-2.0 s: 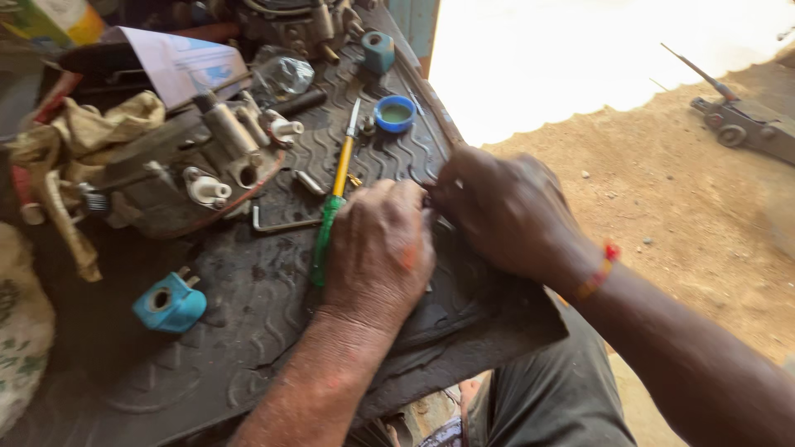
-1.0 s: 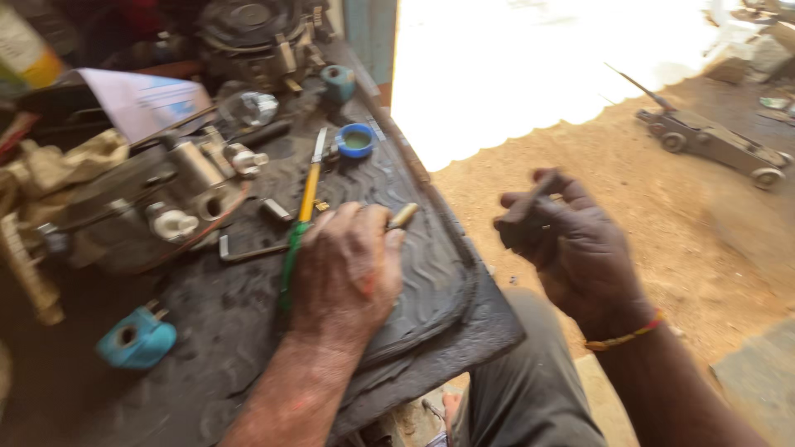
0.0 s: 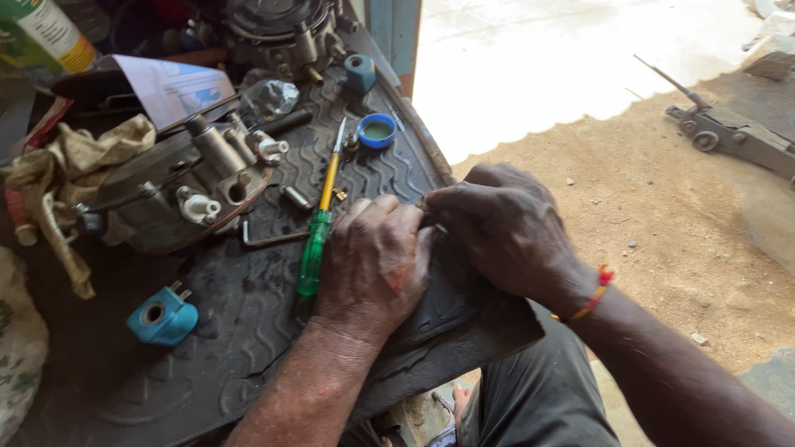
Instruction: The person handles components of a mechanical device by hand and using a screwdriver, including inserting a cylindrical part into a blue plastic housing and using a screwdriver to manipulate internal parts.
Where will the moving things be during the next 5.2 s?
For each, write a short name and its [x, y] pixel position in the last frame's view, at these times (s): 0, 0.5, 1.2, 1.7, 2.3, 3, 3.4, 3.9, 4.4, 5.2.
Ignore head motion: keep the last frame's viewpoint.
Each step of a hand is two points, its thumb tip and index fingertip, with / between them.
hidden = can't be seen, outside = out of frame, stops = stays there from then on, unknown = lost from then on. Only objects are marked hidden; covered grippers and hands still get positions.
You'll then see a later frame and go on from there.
dark brown folded sandpaper: [429, 209] [446, 180] [427, 196] hidden hidden [427, 194] [405, 190] [411, 186] [416, 182] hidden
left hand: [428, 227]/[413, 228] [429, 230]/[416, 227] [419, 224]/[413, 228] [411, 218]/[411, 226] [418, 216]/[408, 222] [416, 219]/[408, 216] [410, 211]/[397, 223] [406, 213]/[397, 217] [404, 211]/[395, 210] [371, 207]/[374, 214]
right hand: [441, 217]/[438, 206] [462, 195]/[449, 175] [432, 206]/[428, 211] [434, 210]/[432, 211] [440, 197]/[439, 198] [430, 192]/[432, 198] [413, 192]/[414, 193] [427, 195]/[425, 196] [429, 186]/[424, 187] [404, 193]/[402, 194]

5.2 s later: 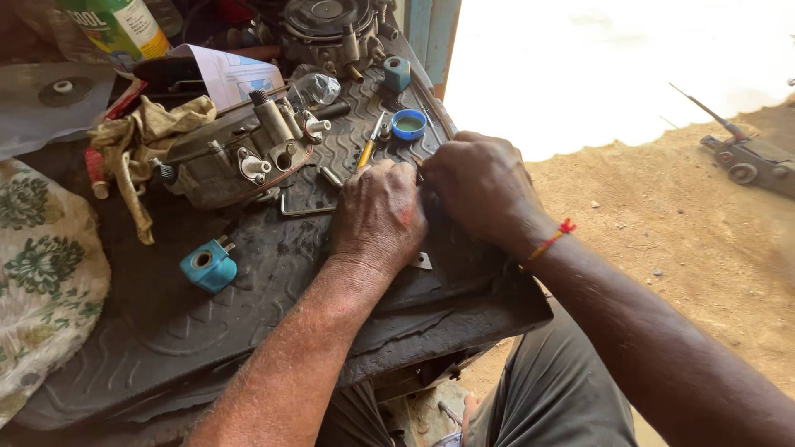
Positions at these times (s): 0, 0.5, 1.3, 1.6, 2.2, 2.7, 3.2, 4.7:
dark brown folded sandpaper: hidden hidden hidden hidden [453, 151] [429, 184] [430, 182] hidden
left hand: [402, 185]/[403, 193] [402, 181]/[408, 184] [399, 189]/[405, 193] [404, 192]/[406, 196] [428, 188]/[416, 200] [423, 197]/[416, 191] [410, 194]/[412, 197] [408, 198]/[410, 202]
right hand: [432, 175]/[429, 176] [430, 167]/[435, 174] [431, 168]/[430, 178] [440, 168]/[441, 180] [457, 164]/[462, 164] [437, 181]/[435, 188] [436, 174]/[436, 181] [449, 192]/[448, 194]

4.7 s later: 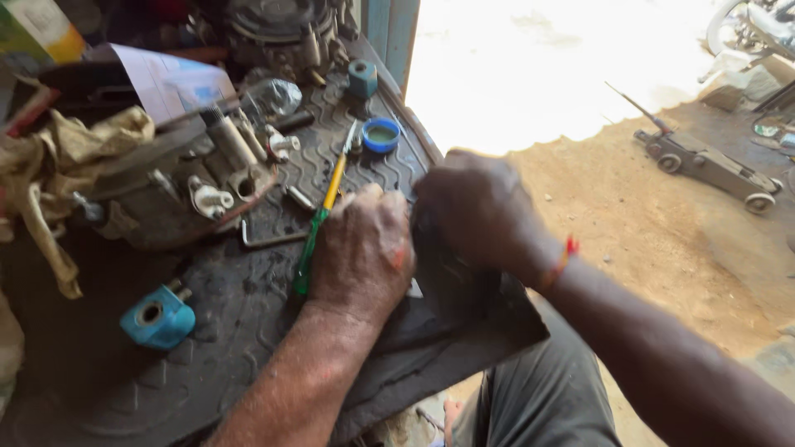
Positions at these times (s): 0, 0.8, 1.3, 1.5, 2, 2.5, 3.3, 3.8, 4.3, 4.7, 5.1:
brass cylindrical sleeve: hidden hidden [402, 163] [393, 142] [366, 47] [239, 16] hidden hidden [189, 150] [183, 84] [186, 40]
dirty yellow rag: [68, 151] [68, 151] [68, 151] [68, 151] [68, 151] [100, 143] [218, 95] [149, 69] outside outside outside
left hand: [393, 214]/[396, 218] [397, 205]/[398, 220] [396, 183]/[380, 175] [394, 176]/[378, 160] outside [87, 102]/[68, 106] [210, 125]/[162, 70] [140, 97]/[164, 92] outside outside [203, 325]/[153, 292]
right hand: [437, 203]/[435, 205] [432, 199]/[431, 201] [423, 193]/[423, 177] [405, 159]/[381, 161] [370, 78]/[345, 60] [254, 38]/[259, 21] [260, 91]/[243, 83] [173, 128]/[167, 99] [219, 168]/[219, 129] [215, 105]/[225, 68] [223, 53]/[239, 32]

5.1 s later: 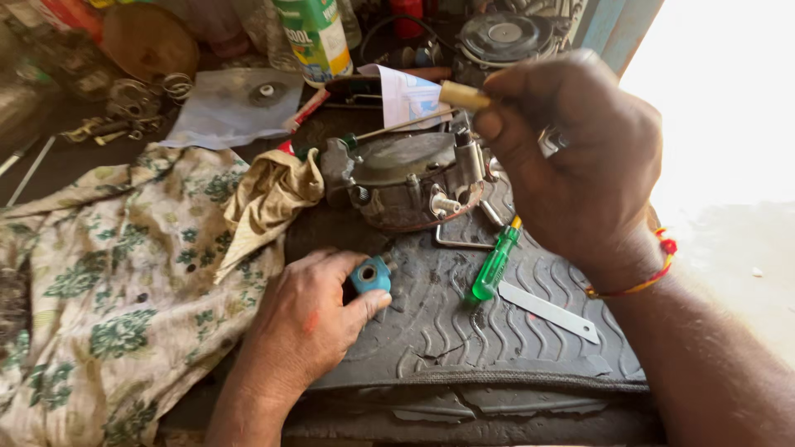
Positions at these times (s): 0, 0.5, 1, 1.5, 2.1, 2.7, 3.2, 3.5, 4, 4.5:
brass cylindrical sleeve: [467, 97] [387, 233] [380, 237] [376, 246] [376, 253] [368, 253] [362, 256] [357, 253] [351, 266] [350, 279]
bright blue plastic solenoid coil housing: [370, 278] [330, 240] [336, 240] [336, 244] [333, 253] [329, 247] [327, 251] [314, 252] [328, 269] [330, 282]
left hand: [394, 297]/[362, 260] [289, 248]/[335, 216] [323, 251]/[335, 211] [322, 256]/[335, 220] [323, 263]/[336, 227] [316, 244]/[334, 218] [306, 247]/[326, 219] [297, 247]/[314, 226] [298, 241]/[318, 253] [308, 245]/[325, 263]
right hand: [490, 108]/[507, 94] [409, 249]/[415, 212] [397, 258]/[407, 225] [390, 270]/[405, 239] [390, 274]/[397, 247] [378, 277]/[374, 250] [368, 276]/[370, 247] [367, 276]/[368, 241] [358, 288]/[375, 271] [362, 301]/[389, 287]

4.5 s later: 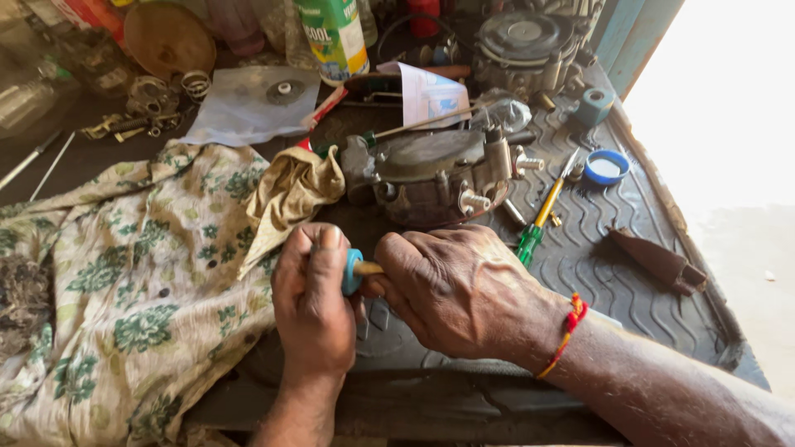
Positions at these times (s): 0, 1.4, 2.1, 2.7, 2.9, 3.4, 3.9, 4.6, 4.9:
brass cylindrical sleeve: [369, 268] [367, 275] [366, 275] [371, 287] [378, 292] [375, 292] [380, 292] [388, 299] [390, 297]
bright blue plastic solenoid coil housing: [350, 271] [356, 272] [354, 275] [326, 252] [337, 254] [337, 257] [341, 260] [355, 249] [322, 252]
left hand: [327, 234]/[343, 252] [335, 236]/[350, 251] [334, 234]/[346, 252] [304, 227]/[318, 240] [318, 228]/[324, 238] [358, 251]/[341, 238] [327, 231]/[341, 233] [313, 234]/[337, 216] [291, 232]/[319, 228]
right hand: [381, 291]/[408, 277] [379, 289]/[402, 279] [378, 293]/[400, 280] [381, 295]/[392, 280] [390, 310]/[394, 290] [395, 307]/[387, 285] [394, 313]/[397, 282] [380, 283]/[390, 265] [437, 218]/[431, 219]

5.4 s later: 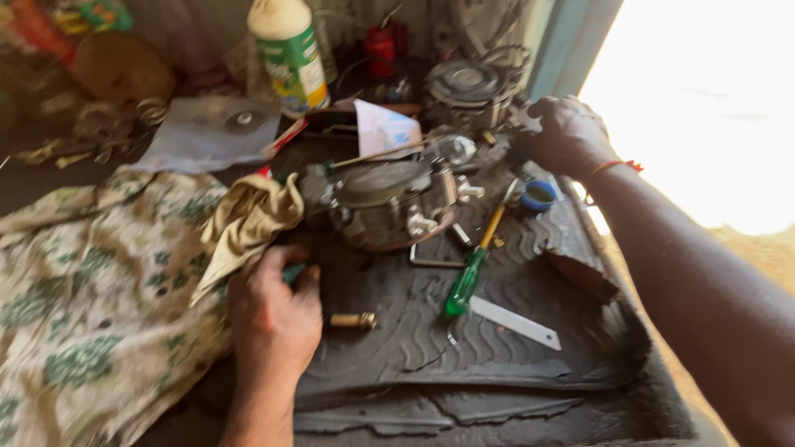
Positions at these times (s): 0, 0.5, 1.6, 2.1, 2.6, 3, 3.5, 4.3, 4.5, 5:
brass cylindrical sleeve: [353, 320] [353, 320] [345, 273] [354, 280] [350, 284] [338, 296] [345, 295] [333, 315] [353, 339] [364, 318]
bright blue plastic solenoid coil housing: [293, 273] [300, 307] stops
dull teal plastic solenoid coil housing: [527, 140] [536, 92] [315, 271] [328, 280] [318, 289] [318, 297] [325, 297] [322, 308] [227, 297] [266, 275]
left hand: [312, 271]/[297, 257] [305, 255]/[291, 246] [283, 252]/[310, 241] [312, 261]/[330, 245] [283, 256]/[313, 269] [288, 259]/[313, 274] [294, 263]/[318, 279] [302, 271]/[314, 289] [189, 259]/[227, 270] [247, 250]/[257, 249]
right hand: [511, 139]/[529, 117] [547, 109]/[552, 60] [344, 293]/[361, 283] [359, 299]/[371, 290] [343, 315]/[370, 294] [336, 316]/[379, 302] [341, 320]/[382, 305] [341, 338]/[377, 327] [346, 349]/[366, 336] [368, 334]/[379, 314]

